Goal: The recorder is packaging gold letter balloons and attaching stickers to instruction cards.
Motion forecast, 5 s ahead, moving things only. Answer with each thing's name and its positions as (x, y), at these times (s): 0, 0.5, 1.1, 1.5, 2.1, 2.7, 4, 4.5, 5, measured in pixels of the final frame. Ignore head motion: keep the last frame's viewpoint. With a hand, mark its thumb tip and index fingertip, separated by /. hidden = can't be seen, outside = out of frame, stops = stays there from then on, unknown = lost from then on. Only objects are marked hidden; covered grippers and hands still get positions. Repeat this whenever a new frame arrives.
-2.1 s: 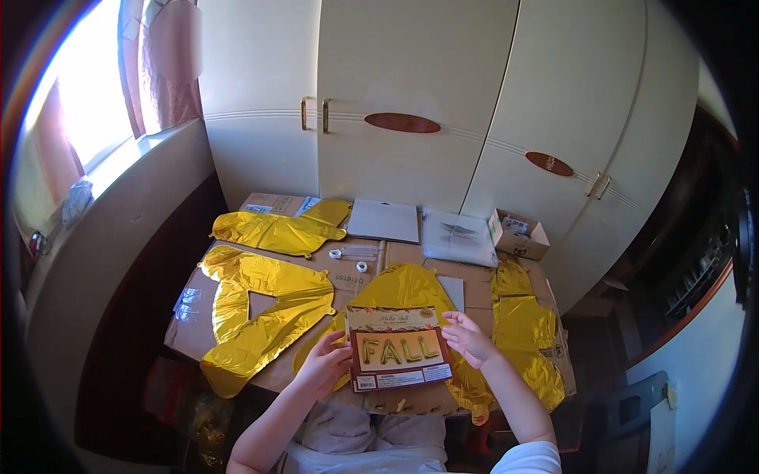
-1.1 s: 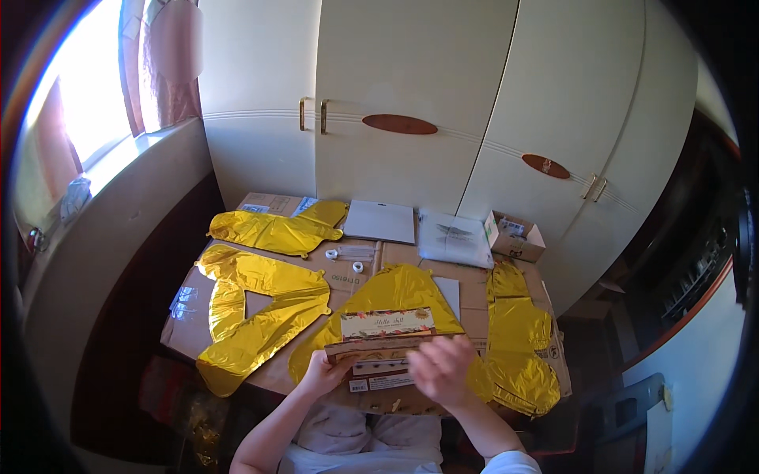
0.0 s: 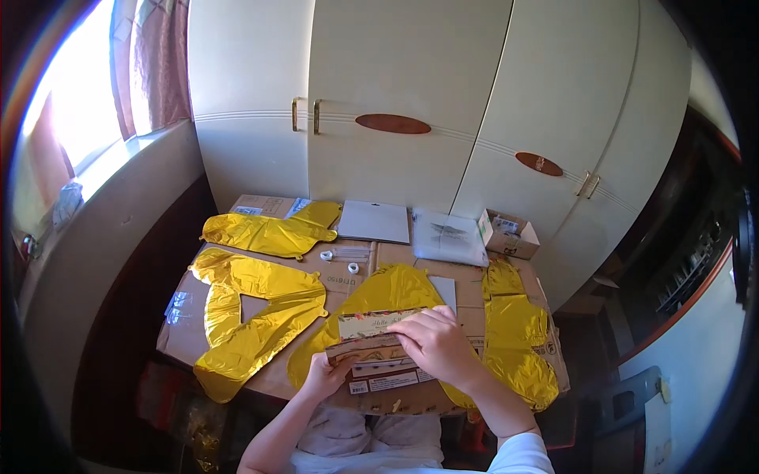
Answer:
printed FALL instruction card: (387, 352) (386, 350) (387, 351) (390, 347) (361, 370) (350, 364) (347, 368) (361, 382) (361, 386)
left hand: (354, 358)/(359, 350) (355, 356)/(359, 349) (355, 358)/(359, 349) (351, 357)/(354, 353) (339, 395)/(339, 378) (321, 386)/(323, 372) (321, 393)/(322, 375) (330, 391)/(330, 378) (332, 397)/(336, 387)
right hand: (400, 336)/(395, 327) (404, 336)/(397, 329) (404, 331)/(407, 328) (346, 397)/(335, 389) (371, 377)/(367, 366) (382, 392)/(381, 383) (384, 369)/(381, 361) (387, 356)/(382, 343) (387, 358)/(382, 349)

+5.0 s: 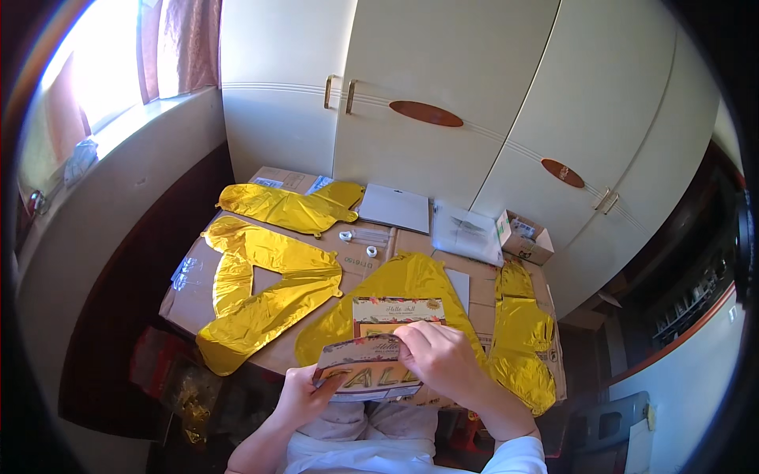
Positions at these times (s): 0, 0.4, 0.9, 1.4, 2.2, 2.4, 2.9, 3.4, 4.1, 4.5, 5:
printed FALL instruction card: (374, 371) (384, 389) (382, 396) (376, 393) (295, 424) (274, 432) (278, 432) (283, 431) (285, 430) (285, 431) (290, 444)
left hand: (341, 379)/(346, 369) (340, 388)/(345, 375) (338, 389)/(343, 377) (331, 389)/(337, 377) (257, 429)/(260, 415) (242, 436)/(245, 423) (250, 437)/(251, 423) (256, 438)/(257, 423) (256, 436)/(259, 422) (257, 438)/(259, 423) (259, 443)/(267, 428)
right hand: (405, 345)/(402, 334) (411, 363)/(399, 364) (408, 379)/(383, 367) (386, 362)/(367, 356) (303, 418)/(285, 411) (291, 417)/(272, 410) (284, 414)/(264, 405) (284, 407)/(262, 398) (291, 400)/(264, 393) (274, 415)/(261, 395) (279, 419)/(264, 404)

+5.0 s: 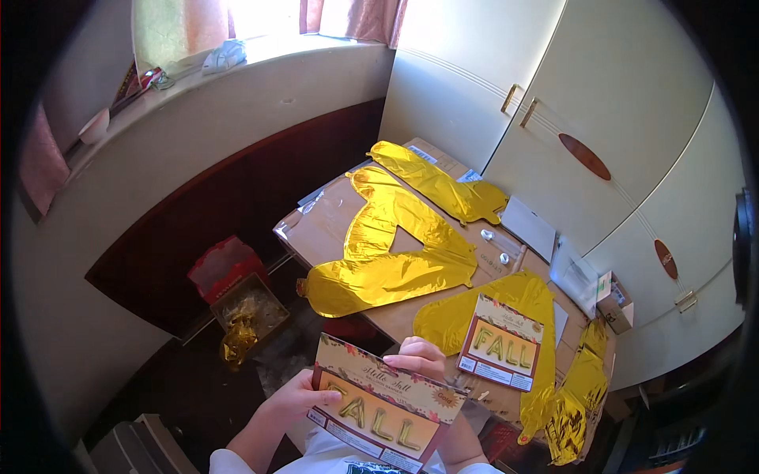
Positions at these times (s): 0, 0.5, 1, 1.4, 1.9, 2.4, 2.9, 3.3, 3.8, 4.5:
printed FALL instruction card: (379, 406) (379, 395) (377, 386) (384, 390) (386, 395) (382, 390) (381, 384) (360, 378) (282, 430) (451, 275)
left hand: (338, 395)/(350, 383) (335, 388)/(346, 374) (337, 385)/(344, 373) (347, 387)/(351, 377) (348, 390)/(352, 380) (347, 386)/(352, 377) (348, 384)/(355, 374) (317, 381)/(325, 367) (248, 413)/(252, 406) (409, 286)/(412, 271)
right hand: (389, 379)/(387, 361) (396, 366)/(392, 345) (435, 347)/(417, 348) (409, 371)/(408, 368) (411, 374)/(405, 377) (409, 367)/(415, 356) (411, 369)/(416, 371) (467, 348)/(467, 343) (311, 340)/(303, 343) (445, 344)/(450, 321)

